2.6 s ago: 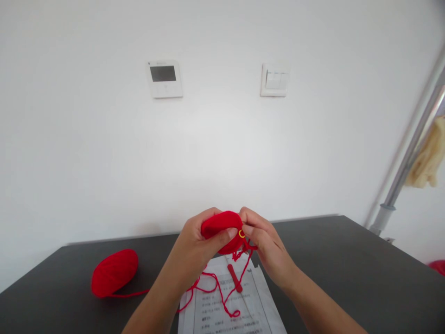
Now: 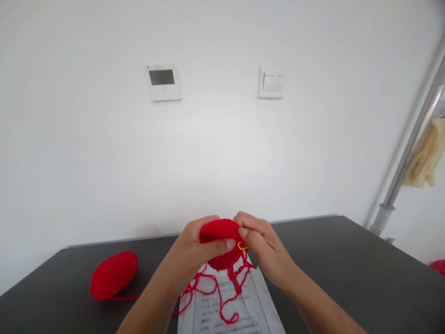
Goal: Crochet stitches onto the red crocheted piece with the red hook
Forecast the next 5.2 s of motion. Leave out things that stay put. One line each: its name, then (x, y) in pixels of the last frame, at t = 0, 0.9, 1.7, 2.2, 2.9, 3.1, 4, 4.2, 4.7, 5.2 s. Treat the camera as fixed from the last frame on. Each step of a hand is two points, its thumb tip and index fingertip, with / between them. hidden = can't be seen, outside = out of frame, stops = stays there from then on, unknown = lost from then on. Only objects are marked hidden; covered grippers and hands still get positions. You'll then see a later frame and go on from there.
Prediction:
red crocheted piece: (222, 243) (222, 246) (223, 248) (224, 250) (224, 252) (224, 253) (224, 255) (224, 256) (223, 257) (224, 253)
left hand: (238, 240)/(229, 241) (237, 244)/(233, 241) (238, 243)/(231, 243) (234, 232)/(221, 241) (234, 235)/(223, 241) (236, 235)/(223, 241) (239, 240)/(227, 243) (238, 241)/(229, 244) (239, 242)/(230, 245) (235, 232)/(224, 240)

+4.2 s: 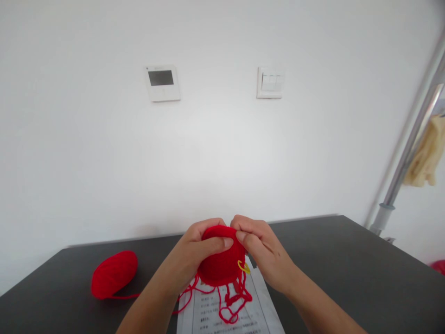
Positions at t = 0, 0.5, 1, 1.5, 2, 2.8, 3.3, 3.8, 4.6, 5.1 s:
left hand: (235, 241)/(226, 244) (236, 242)/(228, 245) (232, 232)/(222, 240) (233, 233)/(223, 241) (232, 235)/(221, 243) (234, 236)/(221, 243) (236, 238)/(222, 245) (235, 231)/(223, 240) stops

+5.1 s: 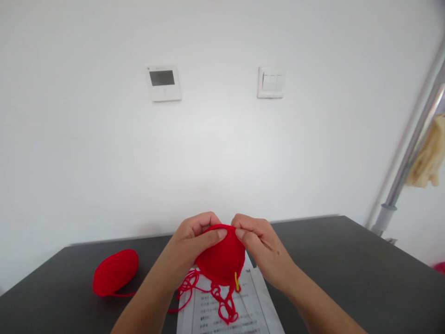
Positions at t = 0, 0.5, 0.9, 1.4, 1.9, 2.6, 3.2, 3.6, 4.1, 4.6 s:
red crocheted piece: (221, 255) (222, 256) (221, 257) (221, 260) (221, 262) (222, 257) (222, 260) (222, 261) stops

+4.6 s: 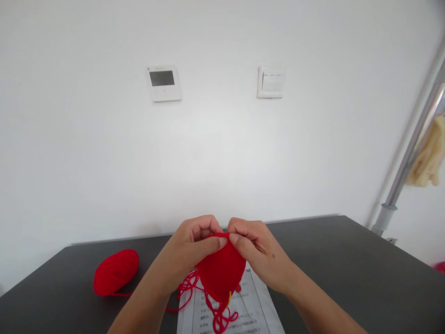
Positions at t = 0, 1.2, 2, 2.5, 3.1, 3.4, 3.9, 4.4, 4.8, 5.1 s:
red crocheted piece: (222, 265) (223, 263) (223, 265) (225, 258) (224, 260) (224, 261) (226, 261) (226, 262) (227, 253) (223, 251)
left hand: (229, 239)/(219, 244) (230, 235)/(219, 244) (233, 237)/(219, 246) (231, 233)/(222, 239) (226, 232)/(219, 241) (226, 232)/(219, 241) (228, 235)/(221, 243) (227, 236)/(222, 245) (227, 231)/(225, 240) (223, 224)/(220, 238)
right hand: (232, 237)/(242, 252) (233, 235)/(239, 251) (232, 237)/(242, 253) (236, 233)/(242, 250) (234, 234)/(239, 250) (235, 235)/(238, 251) (235, 235)/(239, 251) (234, 235)/(242, 252) (238, 229)/(241, 247) (235, 229)/(239, 248)

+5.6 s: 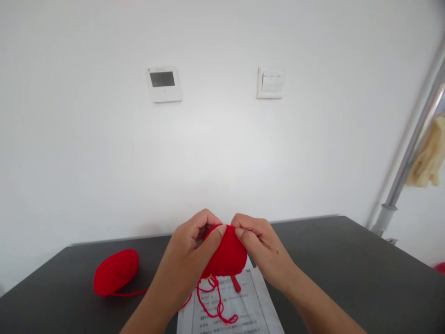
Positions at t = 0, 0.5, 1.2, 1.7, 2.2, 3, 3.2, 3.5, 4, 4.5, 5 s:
red crocheted piece: (225, 251) (225, 252) (226, 255) (226, 256) (227, 254) (227, 257) (226, 256) (227, 257) (226, 257) (228, 260) (226, 261)

